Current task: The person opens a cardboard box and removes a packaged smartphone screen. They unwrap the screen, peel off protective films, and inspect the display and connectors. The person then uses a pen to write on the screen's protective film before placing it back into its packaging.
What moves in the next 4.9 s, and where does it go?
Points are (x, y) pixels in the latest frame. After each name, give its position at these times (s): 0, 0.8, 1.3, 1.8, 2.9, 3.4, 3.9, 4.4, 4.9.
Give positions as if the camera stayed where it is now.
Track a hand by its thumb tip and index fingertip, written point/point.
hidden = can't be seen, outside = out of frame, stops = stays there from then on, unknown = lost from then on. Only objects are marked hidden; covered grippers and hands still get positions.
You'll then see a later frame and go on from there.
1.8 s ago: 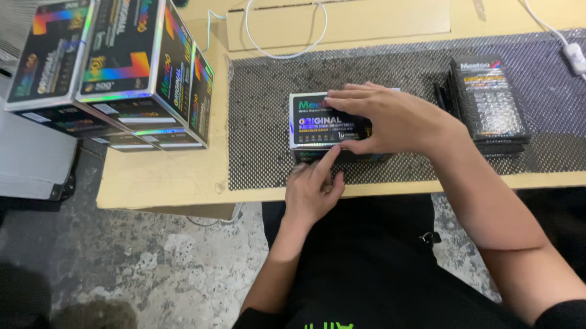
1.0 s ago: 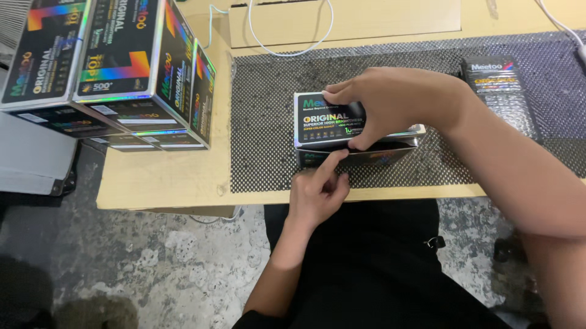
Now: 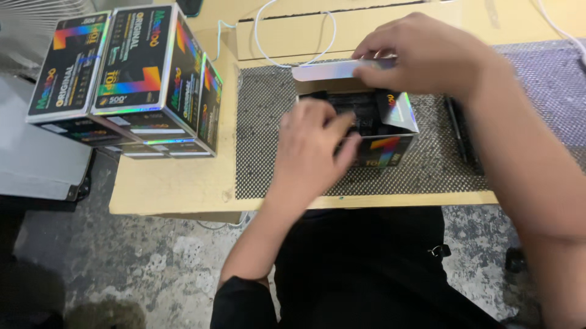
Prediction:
stack of black Meetoo pouches: (362, 114) (362, 114) (362, 114) (362, 114) (362, 114) (362, 114) (354, 138) stops
left hand: (356, 137)/(351, 118) (340, 147)/(334, 87) (293, 127)/(294, 90) (287, 153)/(281, 125) (278, 160)/(256, 119) (304, 148)/(306, 103) (304, 149)/(305, 107) (303, 151)/(315, 114) (303, 150)/(313, 113)
right hand: (360, 70)/(360, 63) (392, 130)/(373, 133) (445, 121)/(441, 126) (418, 154)/(416, 119) (428, 158)/(467, 89) (400, 146)/(416, 87) (409, 146)/(400, 104) (405, 147)/(394, 120) (388, 146)/(392, 107)

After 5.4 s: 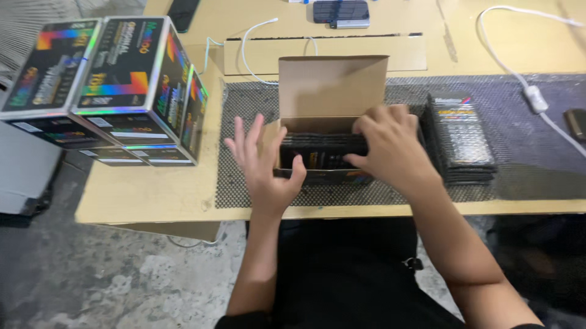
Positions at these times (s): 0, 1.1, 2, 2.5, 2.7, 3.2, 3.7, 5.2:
black holographic Meetoo cardboard box: (328, 132) (329, 129) (331, 135) (329, 135) (328, 134) (262, 112) (273, 122) (221, 126)
stack of black Meetoo pouches: (322, 152) (317, 148) (447, 78) (425, 101) (422, 101) (420, 116) (330, 176) (279, 153)
left hand: (301, 155)/(286, 128) (323, 193)/(325, 164) (324, 192)/(326, 165) (327, 191)/(328, 165) (324, 189)/(328, 165) (256, 151)/(243, 157) (236, 131)/(255, 130) (206, 175)/(193, 158)
right hand: (353, 162)/(358, 134) (330, 163)/(326, 136) (423, 92)/(431, 75) (428, 103)/(423, 100) (421, 106)/(417, 101) (424, 118)/(416, 116) (322, 162)/(330, 158) (275, 145)/(286, 130)

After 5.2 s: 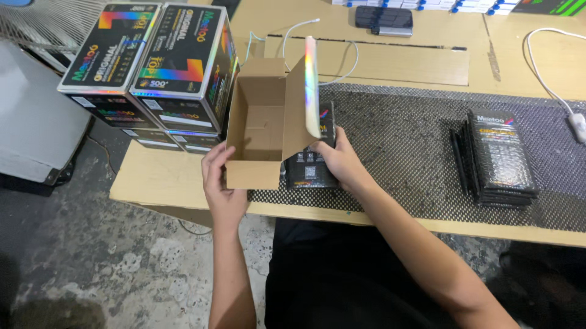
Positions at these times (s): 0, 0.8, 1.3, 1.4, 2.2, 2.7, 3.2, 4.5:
stack of black Meetoo pouches: (311, 154) (303, 155) (302, 157) (302, 154) (301, 147) (299, 148) (311, 148) (311, 148)
left hand: (242, 167)/(232, 149) (230, 168)/(212, 144) (240, 169)/(211, 144) (241, 169)/(212, 144) (233, 161)/(219, 158) stops
right hand: (309, 145)/(320, 131) (310, 142)/(327, 120) (309, 204)/(333, 134) (310, 198)/(330, 134) (309, 184)/(321, 136) (309, 184)/(322, 141) (318, 192)/(320, 146) (319, 183)/(324, 145)

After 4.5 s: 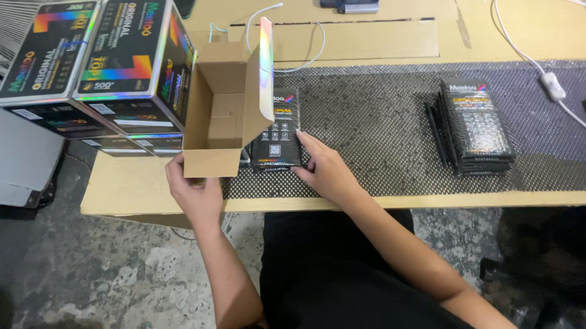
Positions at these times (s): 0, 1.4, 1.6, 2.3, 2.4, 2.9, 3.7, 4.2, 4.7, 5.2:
single black Meetoo bubble pouch: hidden hidden hidden (275, 130) (277, 127) (298, 134) (403, 129) (401, 161) (400, 186) (394, 191)
left hand: (211, 164)/(190, 154) (211, 163)/(192, 154) (210, 165)/(192, 155) (205, 168)/(183, 158) (201, 169)/(181, 160) (188, 185)/(175, 176) (385, 189)/(359, 127) (373, 201)/(359, 140) (366, 198)/(375, 162) (358, 197)/(369, 154)
right hand: (298, 171)/(298, 132) (296, 173)/(296, 138) (296, 177)/(295, 137) (287, 161)/(302, 119) (289, 148)/(304, 117) (320, 142)/(316, 129) (377, 172)/(402, 129) (473, 196)/(469, 178) (453, 197)/(445, 195) (425, 214)/(413, 219)

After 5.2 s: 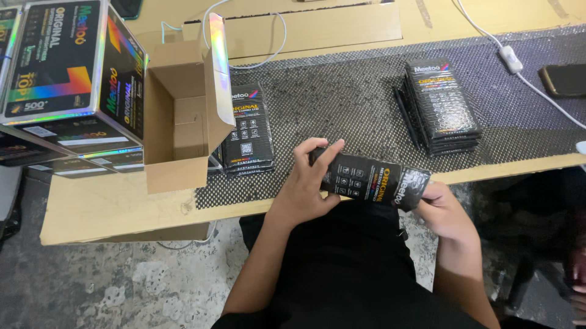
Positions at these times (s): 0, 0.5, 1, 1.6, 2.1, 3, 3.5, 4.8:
single black Meetoo bubble pouch: (370, 178) (357, 145) (345, 136) (333, 128) (325, 132) (300, 116) stops
smartphone screen with flex cable: hidden (462, 144) (461, 126) (426, 144) (391, 140) (328, 115) (314, 119) (322, 111)
left hand: (335, 189)/(340, 144) (332, 174)/(310, 155) (344, 173)/(323, 144) (328, 167)/(327, 148) (325, 177)/(323, 159) (316, 151)/(325, 134) (308, 155)/(312, 135) (311, 144)/(316, 125)
right hand: (402, 198)/(391, 203) (489, 162)/(475, 142) (493, 151)/(480, 141) (485, 138)/(449, 136) (423, 98)/(421, 119) (336, 144)/(338, 129) (324, 177)/(332, 136) (320, 174)/(316, 174)

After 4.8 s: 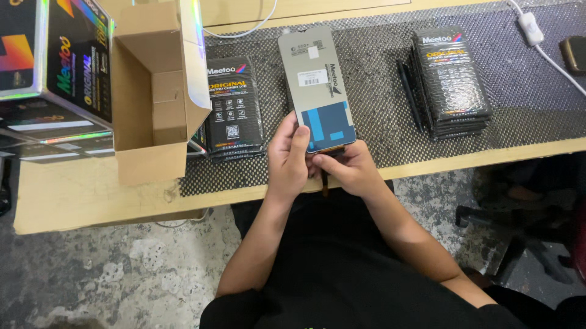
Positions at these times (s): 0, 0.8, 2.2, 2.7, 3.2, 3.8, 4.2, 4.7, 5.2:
smartphone screen with flex cable: (317, 90) (321, 91) (310, 83) (304, 82) (298, 80) (313, 93) (308, 92) (307, 92) (311, 96)
left hand: (304, 128)/(310, 106) (308, 129)/(314, 105) (313, 142)/(303, 109) (305, 128)/(295, 95) (301, 123)/(291, 92) (303, 138)/(299, 108) (293, 137)/(292, 111) (294, 141)/(299, 117) (290, 144)/(301, 116)
right hand: (313, 160)/(310, 161) (312, 158)/(316, 168) (323, 151)/(326, 180) (308, 165)/(307, 165) (333, 210)/(333, 165) (325, 181)/(322, 163) (315, 165)/(311, 150) (314, 153)/(311, 143) (316, 119)/(307, 111)

